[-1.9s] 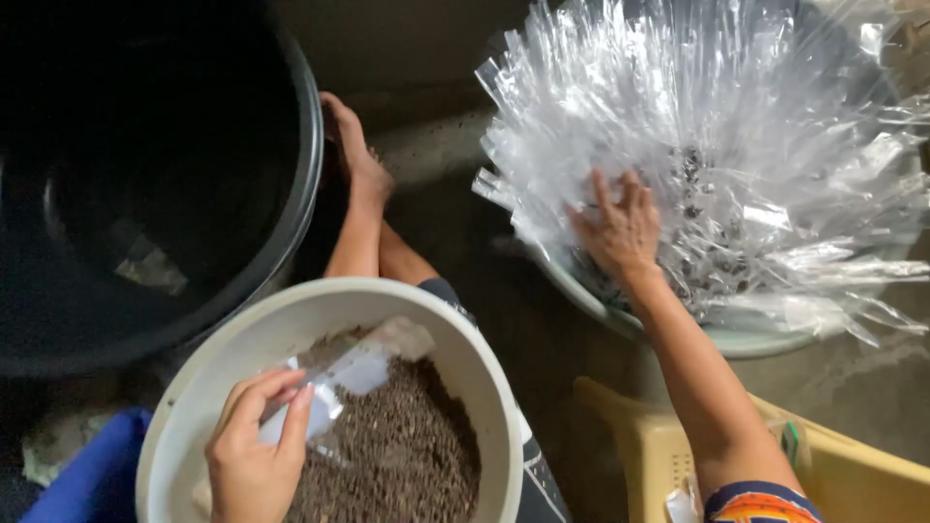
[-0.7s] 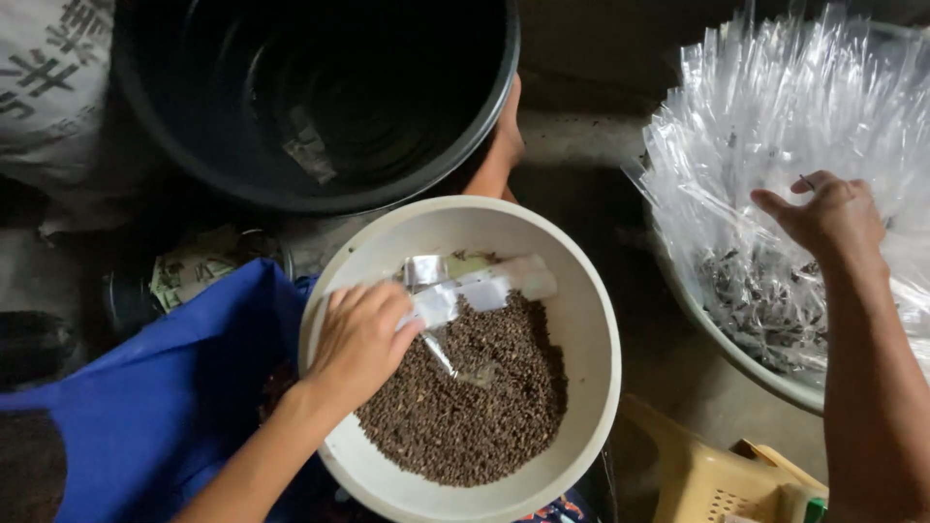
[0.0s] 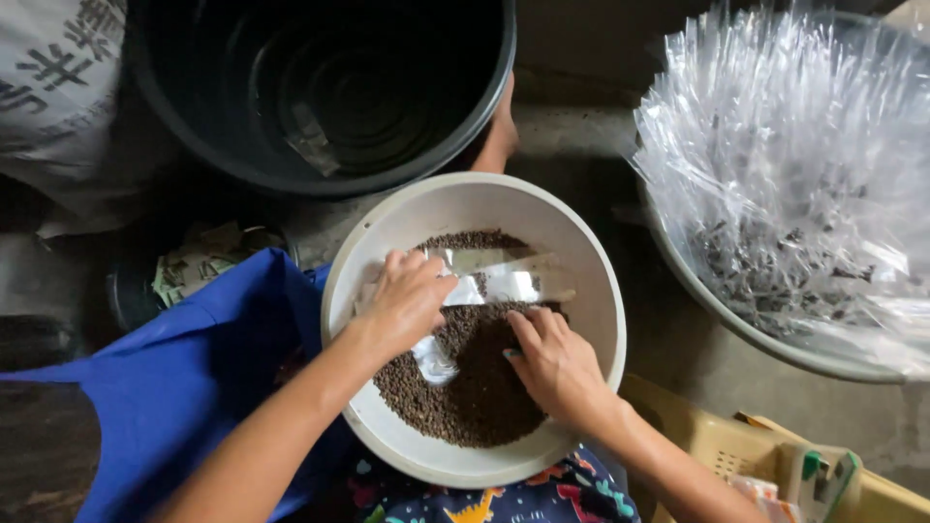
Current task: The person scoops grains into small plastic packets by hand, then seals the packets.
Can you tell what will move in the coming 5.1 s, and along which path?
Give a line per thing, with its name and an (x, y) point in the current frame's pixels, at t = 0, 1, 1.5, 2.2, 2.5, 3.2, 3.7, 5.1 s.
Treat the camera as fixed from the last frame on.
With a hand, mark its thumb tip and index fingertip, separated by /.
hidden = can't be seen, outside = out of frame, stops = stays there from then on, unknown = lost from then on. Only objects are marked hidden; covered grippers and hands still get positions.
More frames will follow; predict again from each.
small blue plastic spoon: hidden (580, 345) (590, 322) (612, 275) (603, 283) (589, 297) (581, 304) (559, 304)
stack of empty plastic sleeves: (468, 286) (445, 271) stops
clear plastic packet: hidden (501, 251) (476, 324) (528, 303) (499, 294) (534, 304) (538, 311) hidden
left hand: (435, 309)/(453, 287) (501, 224)/(513, 212) (500, 393)/(443, 360) (544, 332)/(531, 298) (541, 307)/(502, 280) (506, 318)/(535, 307) (526, 334)/(532, 315) (532, 275)/(541, 272)
right hand: (509, 358)/(512, 316) (619, 305)/(576, 317) (534, 293)/(531, 294) (633, 264)/(610, 273) (541, 338)/(536, 297) (556, 300)/(543, 262) (541, 305)/(543, 305) (572, 282)/(561, 258)

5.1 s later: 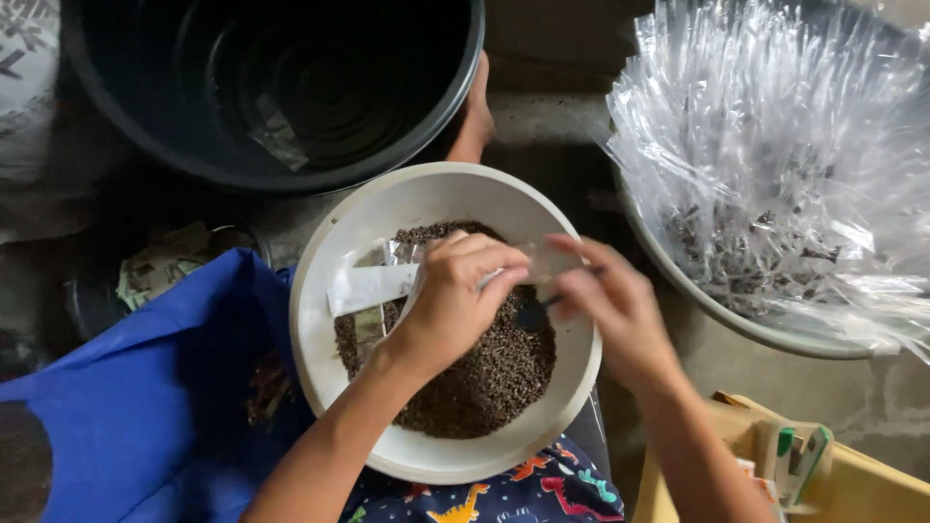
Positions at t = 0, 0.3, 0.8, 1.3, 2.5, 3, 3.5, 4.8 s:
small blue plastic spoon: (552, 301) (544, 305) (528, 314) (496, 339) hidden (527, 348) hidden (539, 306)
clear plastic packet: (523, 267) (454, 344) (482, 367) (449, 321) (507, 326) (454, 267) hidden hidden
clear plastic packet: hidden hidden hidden hidden hidden hidden (500, 312) (492, 364)
left hand: (524, 272)/(533, 269) (475, 391)/(433, 364) (509, 386)/(491, 359) (456, 334)/(445, 321) (504, 357)/(498, 331) (397, 194)/(394, 204) (467, 226)/(469, 226) (515, 380)/(493, 352)
right hand: (565, 277)/(553, 253) (515, 296)/(491, 288) (531, 285)/(522, 310) (486, 366)/(472, 281) (509, 317)/(510, 312) (509, 336)/(500, 339) (734, 220)/(760, 203) (545, 278)/(534, 299)

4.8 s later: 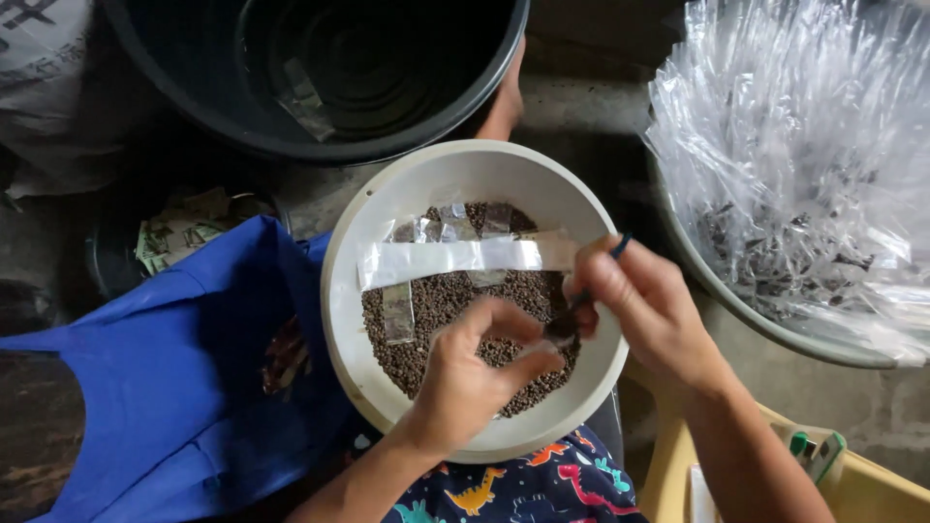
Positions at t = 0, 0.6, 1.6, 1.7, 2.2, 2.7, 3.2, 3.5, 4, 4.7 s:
small blue plastic spoon: (584, 293) (597, 302) (558, 295) (589, 279) (557, 335) hidden hidden hidden (645, 241) (591, 269)
clear plastic packet: (535, 349) (539, 299) (523, 293) (551, 290) (485, 252) hidden hidden hidden hidden hidden
clear plastic packet: hidden hidden hidden hidden hidden hidden (593, 321) (506, 307) (554, 287) (541, 262)
left hand: (557, 366)/(537, 336) (596, 342)/(574, 242) (536, 293)/(541, 280) (554, 313)/(547, 297) (438, 169)/(441, 183) (508, 213)/(501, 216) (595, 337)/(583, 316) (538, 340)/(471, 304) (563, 302)/(541, 264) (487, 233)/(504, 237)
right hand: (594, 265)/(579, 286) (557, 324)/(549, 307) (515, 306)/(522, 291) (568, 276)/(557, 273) (525, 323)/(521, 324) (770, 236)/(764, 230) (541, 298)/(520, 255) (523, 303)/(514, 301) (669, 228)/(638, 233) (608, 296)/(585, 310)

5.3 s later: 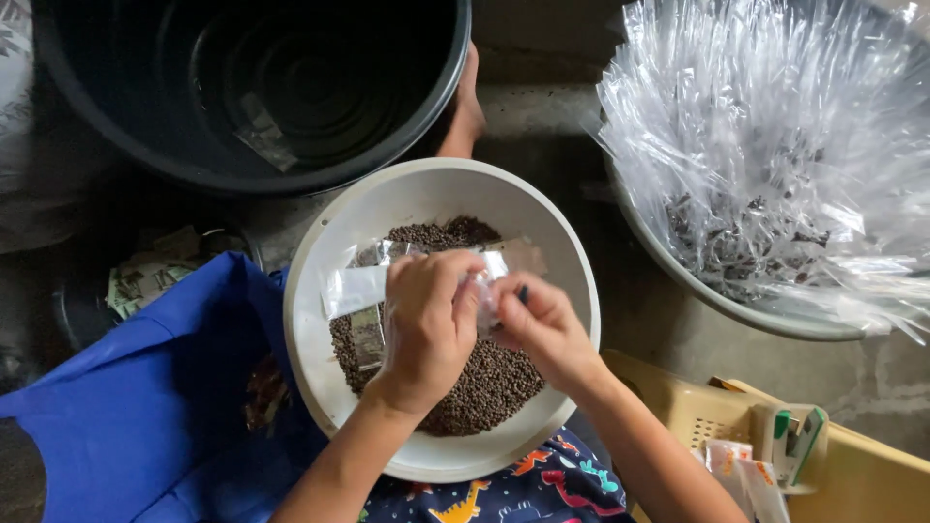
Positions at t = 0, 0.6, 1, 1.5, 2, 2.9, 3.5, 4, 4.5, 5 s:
small blue plastic spoon: (520, 296) (554, 306) (619, 280) (689, 251) (570, 290) (531, 292) (514, 290) (517, 394) (522, 300) (550, 312)
clear plastic packet: (485, 296) (509, 299) (602, 183) hidden hidden hidden hidden hidden hidden hidden
clear plastic packet: hidden hidden hidden (526, 265) (510, 269) (481, 357) (460, 316) (464, 322) (477, 298) (500, 300)
left hand: (479, 274)/(489, 261) (512, 265)/(510, 271) (503, 166)/(511, 177) (521, 263)/(535, 260) (506, 262)/(519, 258) (489, 378)/(470, 363) (510, 311)/(487, 285) (439, 262)/(460, 254) (485, 286)/(491, 281) (496, 265)/(499, 275)
right hand: (503, 295)/(493, 304) (521, 281)/(510, 277) (652, 254)/(657, 261) (696, 228)/(653, 237) (583, 269)/(567, 248) (542, 259)/(523, 276) (502, 328)/(502, 309) (519, 380)/(476, 380) (487, 303)/(494, 303) (511, 298)/(503, 295)

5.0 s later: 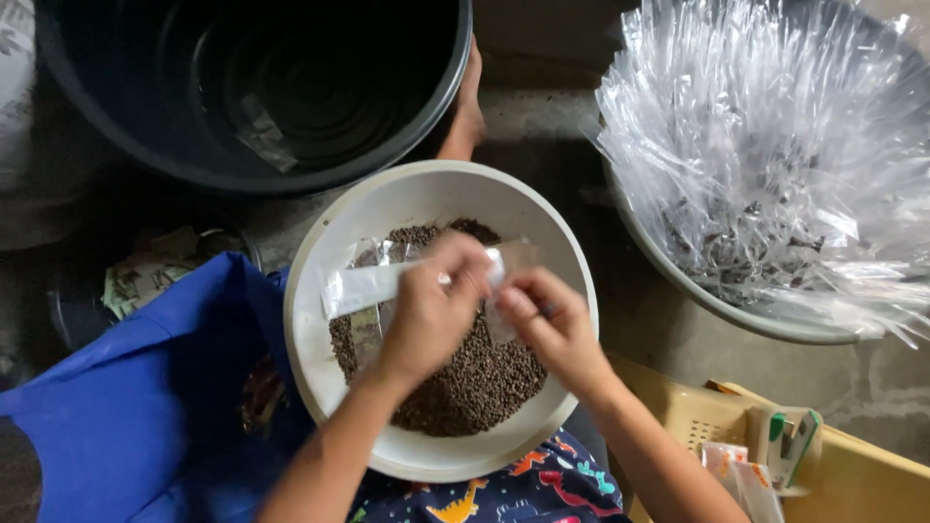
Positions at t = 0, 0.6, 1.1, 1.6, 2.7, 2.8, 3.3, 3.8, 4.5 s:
small blue plastic spoon: (546, 309) (537, 300) (530, 292) hidden (521, 307) (516, 306) (526, 286) (539, 302) (513, 311)
clear plastic packet: hidden hidden (499, 259) (378, 339) (472, 306) (476, 306) (482, 308) (496, 298) (491, 304)
left hand: (493, 263)/(496, 273) (519, 273)/(524, 268) (483, 259)/(501, 240) (433, 350)/(362, 325) (473, 293)/(474, 272) (468, 292)/(474, 275) (473, 293)/(480, 279) (506, 269)/(490, 246) (500, 261)/(507, 266)
right hand: (508, 296)/(499, 293) (715, 244)/(735, 236) (536, 276)/(528, 234) (473, 310)/(467, 314) (483, 326)/(485, 317) (481, 319)/(488, 320) (513, 283)/(505, 310) (534, 271)/(514, 289) (526, 291)/(515, 261)

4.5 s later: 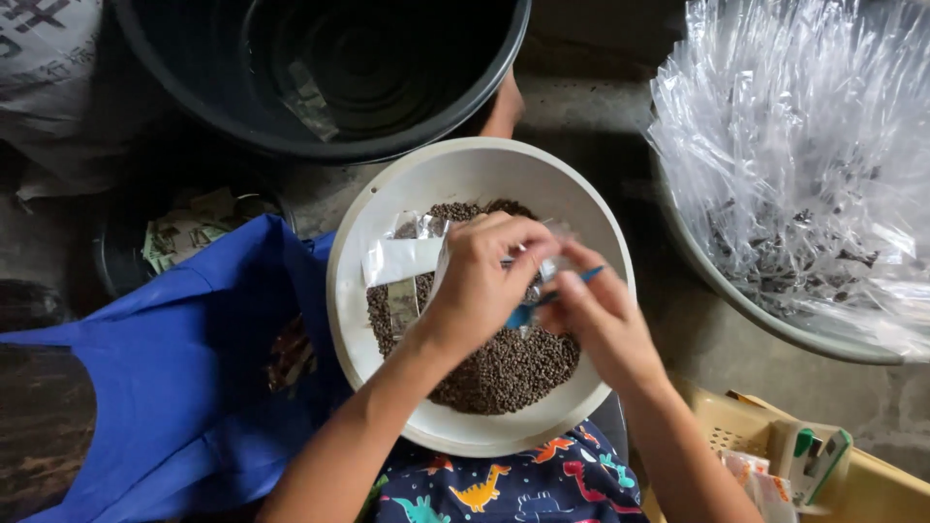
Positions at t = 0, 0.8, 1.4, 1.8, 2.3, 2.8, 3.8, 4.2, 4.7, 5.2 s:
small blue plastic spoon: (552, 296) (585, 273) (576, 290) (592, 336) (573, 272) (605, 277) (512, 302) (531, 306) (722, 267) hidden
clear plastic packet: (535, 273) (523, 334) (542, 291) (517, 281) (535, 280) (548, 285) (670, 230) (670, 230) (670, 230) (702, 214)
left hand: (551, 243)/(558, 248) (544, 355)/(532, 335) (605, 325)/(581, 231) (475, 222)/(492, 222) (526, 250)/(538, 249) (547, 282)/(558, 281) (471, 295)/(476, 288) (469, 277)/(490, 277) (315, 284)/(299, 263) (454, 280)/(472, 271)
right hand: (569, 277)/(558, 247) (602, 238)/(580, 258) (556, 325)/(546, 277) (569, 311)/(553, 342) (553, 265)/(545, 272) (567, 260)/(563, 245) (508, 314)/(508, 297) (496, 318)/(492, 301) (683, 257)/(684, 243) (725, 249)/(741, 228)

